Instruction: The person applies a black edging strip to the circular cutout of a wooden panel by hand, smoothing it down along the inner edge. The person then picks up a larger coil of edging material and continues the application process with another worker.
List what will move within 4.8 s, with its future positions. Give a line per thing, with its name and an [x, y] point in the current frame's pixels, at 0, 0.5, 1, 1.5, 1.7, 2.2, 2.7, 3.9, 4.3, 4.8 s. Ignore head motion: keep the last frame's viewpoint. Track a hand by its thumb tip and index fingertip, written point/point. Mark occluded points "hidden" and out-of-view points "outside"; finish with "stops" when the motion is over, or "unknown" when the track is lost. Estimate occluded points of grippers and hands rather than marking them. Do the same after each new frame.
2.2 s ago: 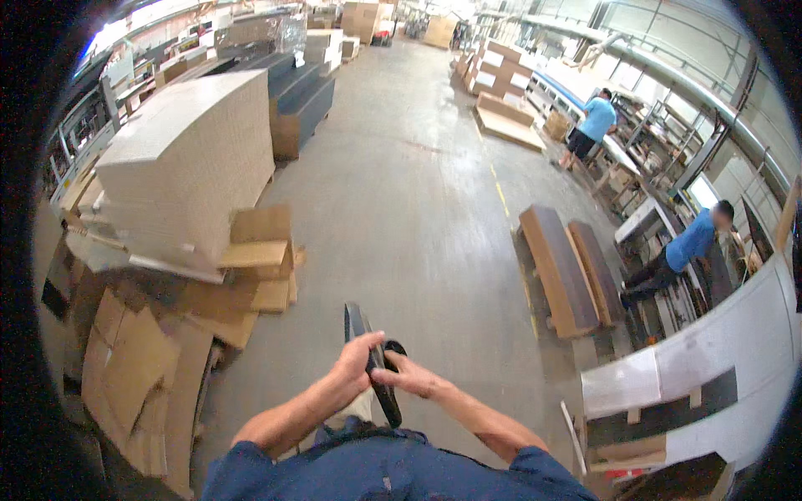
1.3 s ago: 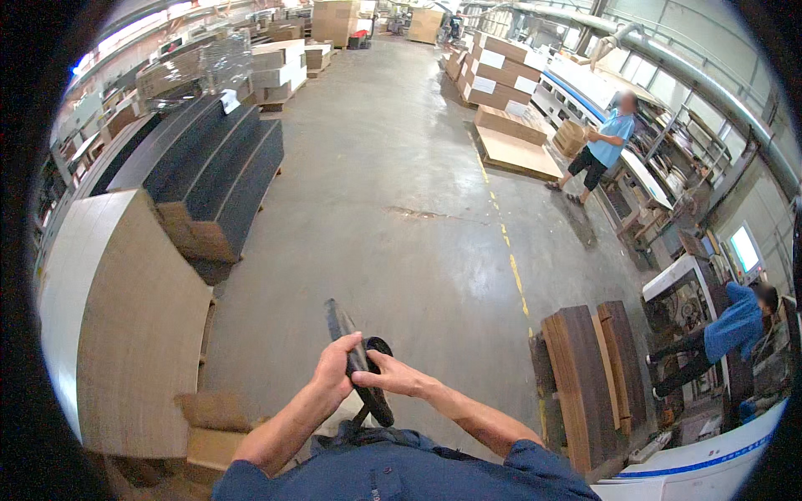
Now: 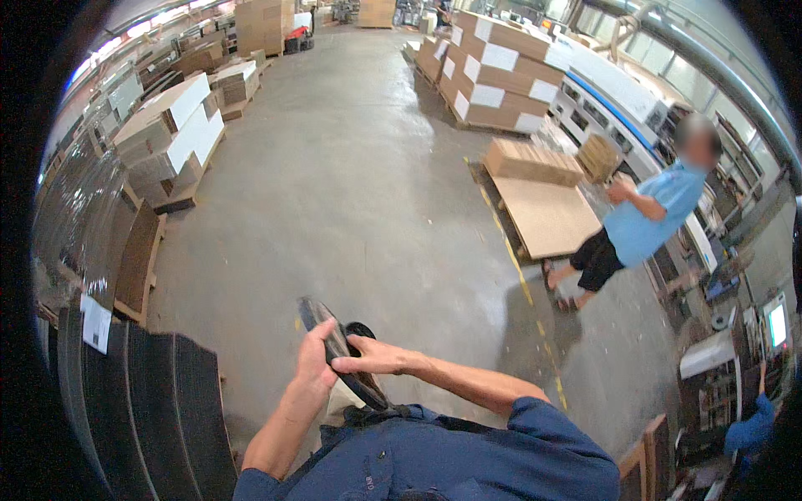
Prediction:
black coil of edge banding: [340, 351] [343, 175] [334, 110] [353, 82] [354, 76] [352, 57] [364, 44] [382, 37] [384, 31] [390, 30]
left hand: [328, 320]/[336, 320] [347, 156]/[351, 161] [332, 102]/[335, 106] [354, 76]/[357, 79] [356, 71]/[358, 73] [351, 53]/[353, 55] [365, 41]/[366, 43] [383, 36]/[384, 37] [384, 29]/[385, 31] [392, 28]/[392, 30]
right hand: [334, 363]/[346, 359] [338, 175]/[344, 189] [332, 105]/[337, 121] [350, 79]/[354, 90] [352, 74]/[355, 84] [351, 53]/[352, 63] [362, 42]/[364, 49] [380, 35]/[382, 40] [382, 29]/[383, 34] [389, 28]/[390, 32]

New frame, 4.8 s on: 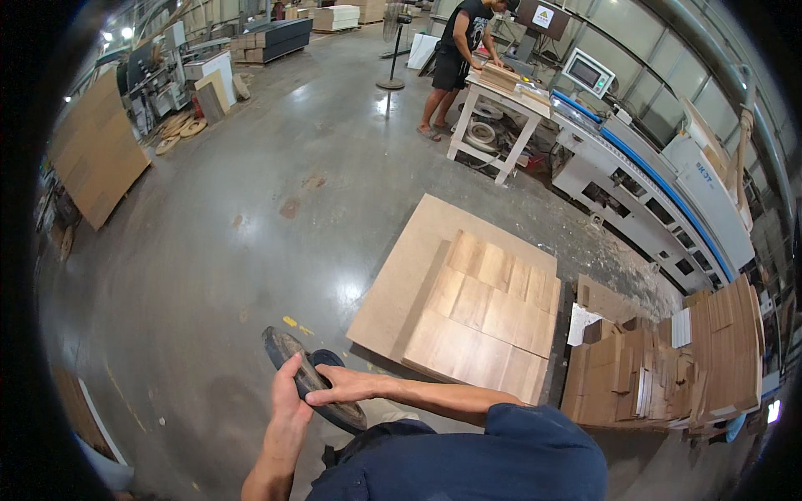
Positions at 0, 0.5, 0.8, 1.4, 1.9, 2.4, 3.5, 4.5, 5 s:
black coil of edge banding: [311, 380] [254, 229] [247, 154] [286, 88] [282, 60] [293, 40] [293, 20] [294, 10] [293, 4]
left hand: [295, 354]/[302, 351] [247, 212]/[254, 215] [244, 140]/[250, 144] [292, 77]/[295, 85] [284, 54]/[285, 57] [297, 34]/[299, 40] [294, 17]/[296, 19] [296, 7]/[296, 8] [292, 2]/[293, 2]
right hand: [309, 400]/[320, 385] [246, 234]/[258, 244] [240, 151]/[250, 167] [282, 83]/[287, 91] [281, 55]/[284, 65] [292, 34]/[295, 42] [292, 18]/[292, 24] [294, 8]/[294, 12] [292, 5]/[293, 6]

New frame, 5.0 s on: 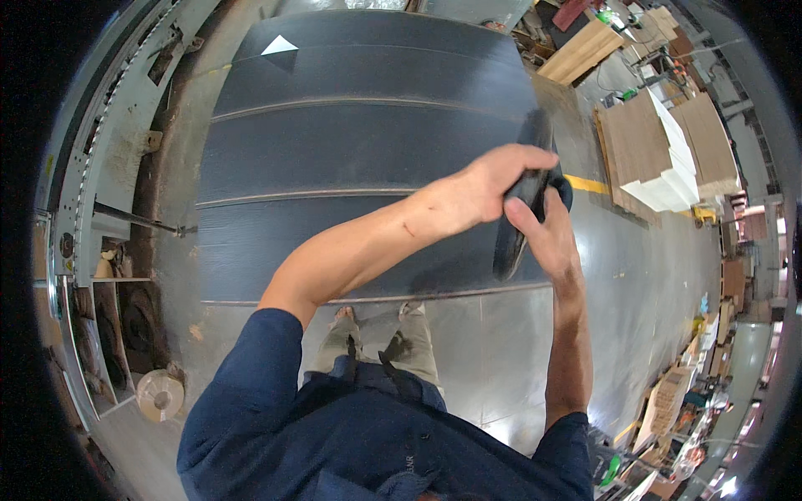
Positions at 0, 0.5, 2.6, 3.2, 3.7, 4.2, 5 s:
black coil of edge banding: [528, 193] [433, 153] [428, 147] [421, 152] [428, 150] [433, 152] [442, 154]
left hand: [551, 158]/[557, 168] [386, 158]/[401, 156] [415, 186]/[408, 159] [403, 195]/[374, 168] [401, 184]/[376, 156] [424, 205]/[394, 178] [417, 180]/[402, 156]
right hand: [509, 206]/[525, 194] [394, 191]/[423, 167] [463, 140]/[460, 126] [472, 163]/[474, 142] [471, 178]/[476, 157] [430, 170]/[433, 168] [426, 165]/[432, 167]

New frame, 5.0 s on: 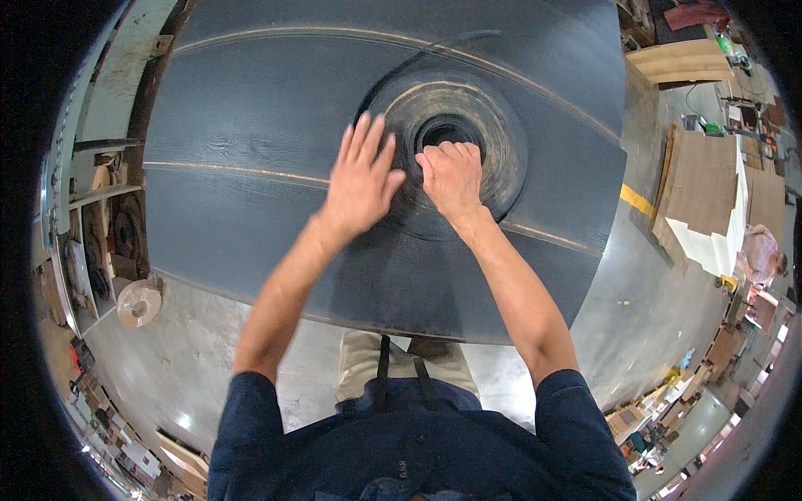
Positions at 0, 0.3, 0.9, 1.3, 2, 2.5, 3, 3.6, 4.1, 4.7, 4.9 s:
left hand: [400, 176]/[387, 138] [419, 205]/[388, 159] [417, 222]/[401, 183] [397, 170]/[389, 129] [402, 159]/[394, 119] [403, 168]/[402, 134] [429, 242]/[412, 202] [412, 172]/[395, 123] [408, 195]/[390, 126] [421, 188]/[397, 132] [430, 199]/[391, 141]
right hand: [419, 157]/[427, 161] [421, 156]/[428, 161] [421, 158]/[429, 160] [423, 157]/[431, 156] [426, 157]/[433, 154] [423, 156]/[431, 160] [421, 154]/[429, 157] [444, 179]/[444, 167] [441, 174]/[442, 169] stops

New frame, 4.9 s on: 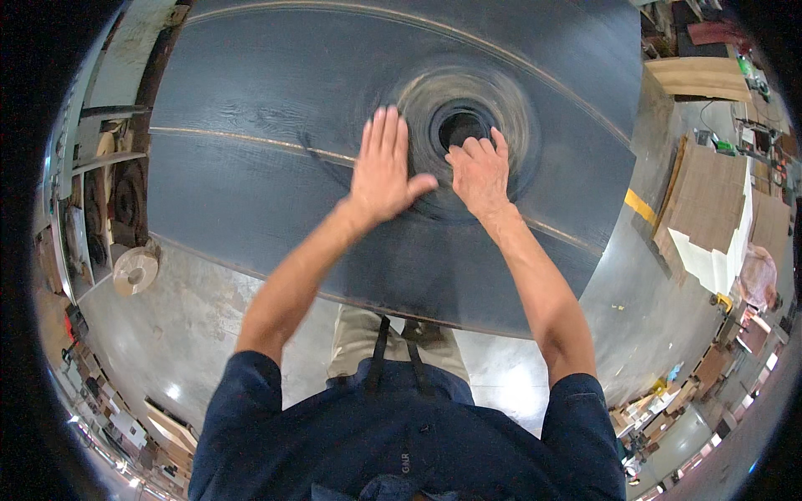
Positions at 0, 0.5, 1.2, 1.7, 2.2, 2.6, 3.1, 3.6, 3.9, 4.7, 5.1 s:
left hand: [439, 185]/[404, 123] [432, 145]/[410, 92] [443, 185]/[409, 136] [424, 151]/[405, 101] [422, 146]/[410, 97] [445, 193]/[427, 148] [456, 210]/[421, 166] [449, 165]/[411, 124] [434, 147]/[425, 107] [434, 133]/[417, 84] [451, 178]/[430, 135]

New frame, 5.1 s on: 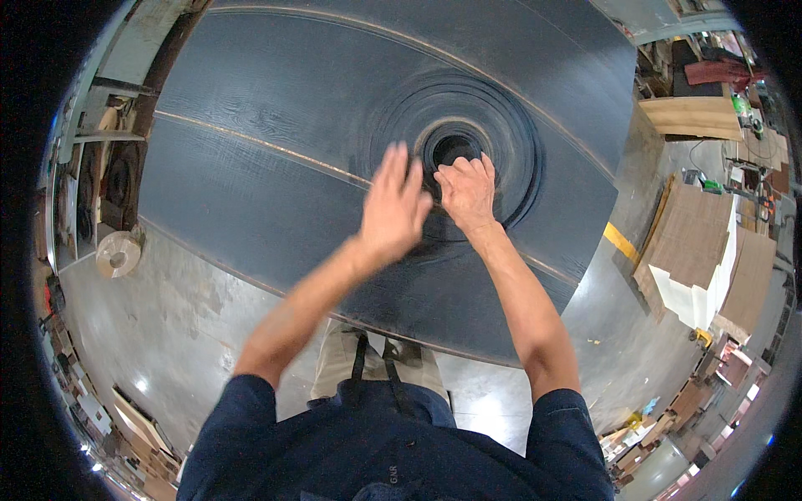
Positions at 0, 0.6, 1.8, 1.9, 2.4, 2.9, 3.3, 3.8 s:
left hand: [434, 199]/[417, 156] [430, 201]/[418, 157] [432, 213]/[406, 175] [438, 230]/[418, 192] [440, 196]/[410, 152] [430, 157]/[429, 115] [414, 126]/[424, 95] [370, 131]/[366, 117]
right hand: [440, 176]/[443, 173] [438, 177]/[439, 175] [443, 175]/[441, 172] [446, 175]/[445, 171] [446, 175]/[446, 169] [442, 175]/[443, 169] [443, 188]/[448, 172] [545, 176]/[546, 166]

